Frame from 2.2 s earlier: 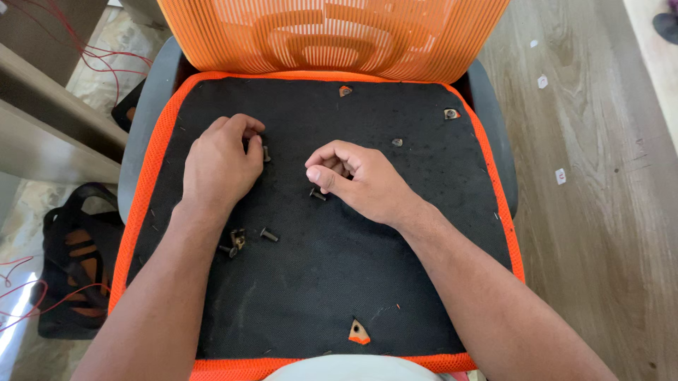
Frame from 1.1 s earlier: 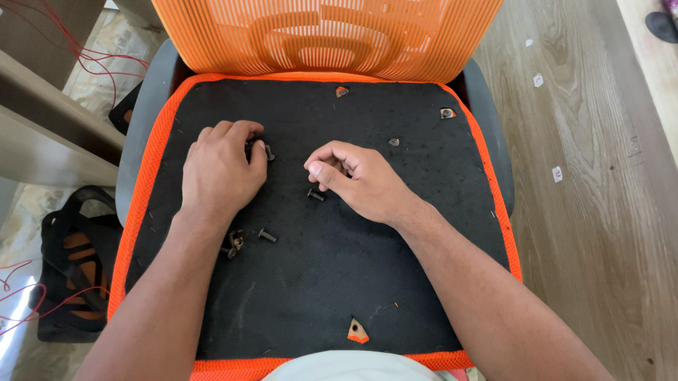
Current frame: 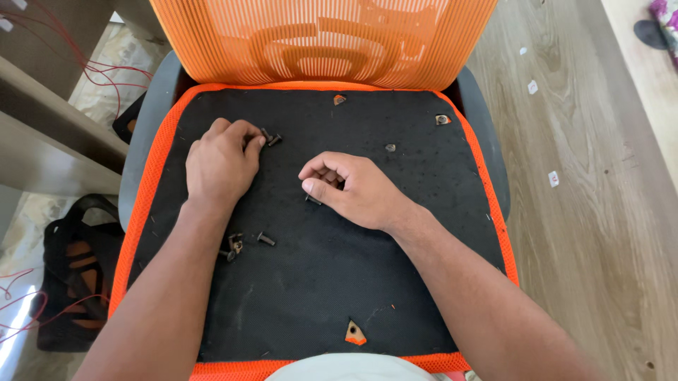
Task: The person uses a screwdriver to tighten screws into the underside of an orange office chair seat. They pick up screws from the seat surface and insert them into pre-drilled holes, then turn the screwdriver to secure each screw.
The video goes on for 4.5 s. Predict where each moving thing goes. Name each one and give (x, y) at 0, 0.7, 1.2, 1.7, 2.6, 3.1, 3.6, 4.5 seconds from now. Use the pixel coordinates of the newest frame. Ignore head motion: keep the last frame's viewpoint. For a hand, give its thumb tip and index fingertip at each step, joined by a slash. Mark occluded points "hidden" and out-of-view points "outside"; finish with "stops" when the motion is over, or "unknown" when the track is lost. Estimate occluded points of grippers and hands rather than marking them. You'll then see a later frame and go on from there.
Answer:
left hand: (260, 139)/(254, 138) (260, 141)/(247, 142) (262, 147)/(252, 129) (259, 145)/(247, 145) (259, 141)/(239, 128) (258, 143)/(242, 130) (262, 155)/(244, 134) (262, 139)/(242, 147)

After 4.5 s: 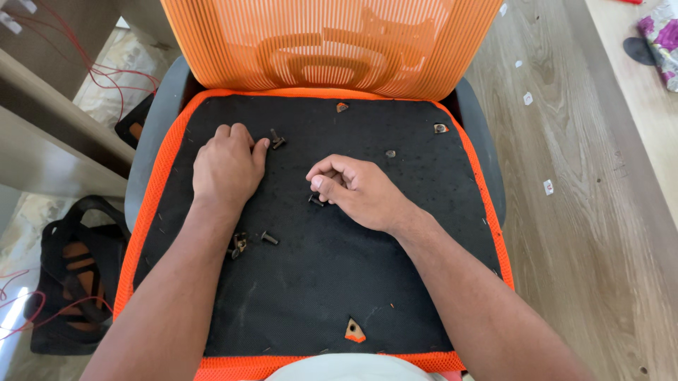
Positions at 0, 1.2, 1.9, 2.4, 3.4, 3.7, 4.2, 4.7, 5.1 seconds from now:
black seat cushion with orange trim: (316, 228) (322, 232) (325, 217) (327, 216) (334, 209) (331, 211) (331, 214) stops
dark metal screw: (279, 143) (279, 143) (279, 143) (289, 162) (283, 138) (294, 135) (279, 150) stops
left hand: (266, 141)/(246, 148) (259, 147)/(248, 158) (266, 140)/(256, 148) (272, 155)/(266, 146) (278, 152)/(270, 129) (280, 140)/(270, 134) (274, 156)/(271, 145) (273, 147)/(258, 152) (269, 144)/(251, 160)
right hand: (314, 182)/(311, 182) (310, 199)/(307, 195) (315, 185)/(311, 184) (298, 175)/(297, 160) (290, 144)/(291, 132) (292, 138)/(295, 126) (288, 156)/(283, 142) (286, 156)/(283, 147) (287, 157)/(284, 151)

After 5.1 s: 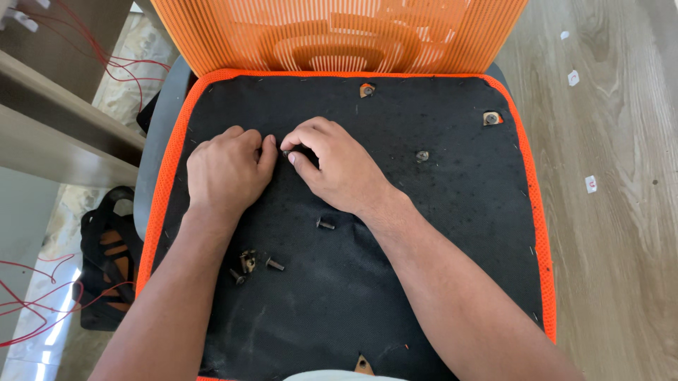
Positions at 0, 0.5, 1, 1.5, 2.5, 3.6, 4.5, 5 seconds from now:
dark metal screw: (285, 153) (283, 153) (271, 145) (273, 147) (278, 145) (283, 142) (288, 145) (282, 145)
dark metal screw: hidden hidden hidden hidden hidden (245, 180) (263, 162) hidden
left hand: (272, 140)/(253, 158) (265, 137)/(250, 147) (261, 135)/(248, 148) (272, 154)/(262, 143) (269, 156)/(263, 148) (273, 180)/(254, 155) (261, 172)/(261, 154) (267, 155)/(260, 149)
right hand: (290, 159)/(287, 150) (289, 158)/(283, 149) (279, 151)/(274, 144) (282, 149)/(277, 144) (284, 148)/(276, 141) (284, 152)/(285, 135) (285, 155)/(289, 140) (285, 153)/(280, 138)

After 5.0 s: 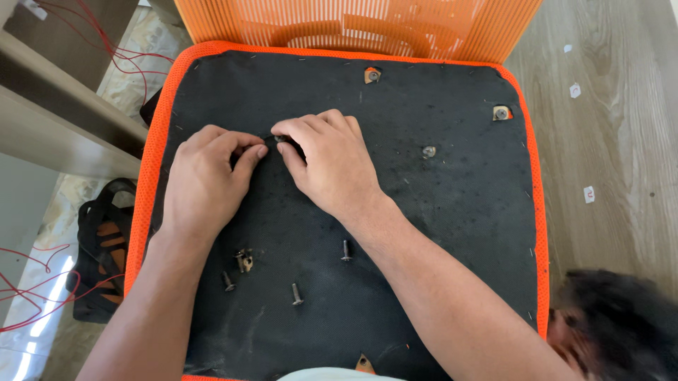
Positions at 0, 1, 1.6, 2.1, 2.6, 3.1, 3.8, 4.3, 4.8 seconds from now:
red and black screwdriver: hidden hidden hidden (601, 269) (601, 269) (601, 269) (310, 139) (342, 81) (287, 84)
dark metal screw: (279, 139) (252, 148) stops
left hand: (262, 148)/(255, 142) (248, 163)/(241, 147) (237, 161)/(235, 142) (226, 154)/(234, 143) (250, 163)/(243, 147) (366, 232)/(361, 173) (303, 154)/(291, 119) (266, 156)/(261, 144) (239, 144)/(219, 125)
right hand: (281, 147)/(276, 130) (258, 156)/(250, 137) (249, 179)/(281, 95) (249, 183)/(277, 112) (274, 180)/(299, 114) (338, 59)/(323, 68) (323, 162)/(328, 133) (312, 113)/(336, 66) (271, 125)/(277, 73)

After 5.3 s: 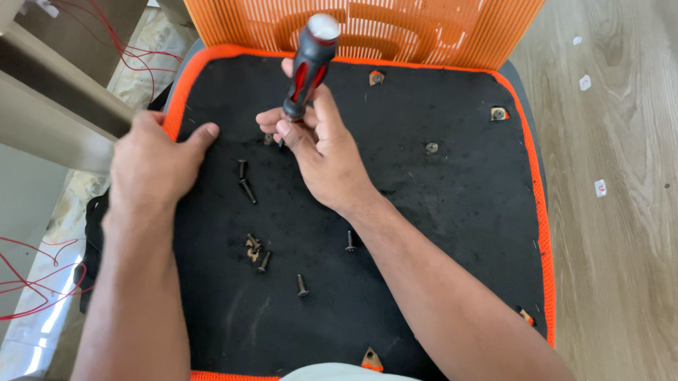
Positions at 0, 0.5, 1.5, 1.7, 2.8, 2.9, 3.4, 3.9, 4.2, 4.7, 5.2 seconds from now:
black seat cushion with orange trim: (344, 215) (331, 196) (346, 220) stops
red and black screwdriver: (306, 79) (286, 73) (286, 79) (272, 70) (242, 61) (243, 63) (236, 76) (236, 70) (237, 57) (204, 72) (238, 77)
left hand: (211, 131)/(157, 123) (191, 125)/(139, 116) (263, 145)/(257, 143) (266, 146)/(258, 144) (265, 149)/(259, 146) (265, 150)/(258, 146) (264, 151)/(257, 147) (247, 155)/(225, 124) (246, 153)/(230, 121) (245, 156)/(232, 125) (246, 156)/(234, 125)
right hand: (279, 122)/(287, 65) (264, 115)/(278, 63) (265, 124)/(263, 72) (263, 118)/(263, 74) (256, 124)/(244, 104) (257, 125)/(244, 108) (252, 127)/(247, 117) (252, 129)/(245, 121) (247, 126)/(240, 107) (245, 131)/(237, 104) (247, 135)/(238, 117)

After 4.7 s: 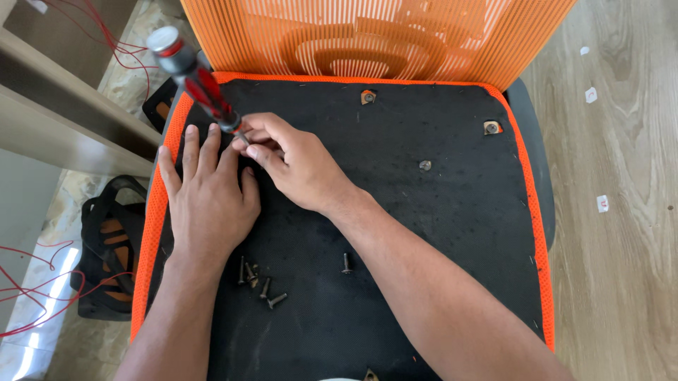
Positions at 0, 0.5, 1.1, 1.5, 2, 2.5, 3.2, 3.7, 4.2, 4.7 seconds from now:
red and black screwdriver: (207, 95) (240, 99) (234, 89) (241, 88) (260, 84) (234, 84) (243, 82) (261, 74) (245, 81) (234, 90)
right hand: (247, 148)/(239, 121) (249, 151)/(240, 134) (249, 146)/(250, 138) (251, 146)/(252, 137) (253, 139)/(244, 121) (250, 142)/(252, 133) (251, 141)/(251, 132) (256, 139)/(253, 128) (251, 142)/(243, 132) (250, 148)/(255, 139)

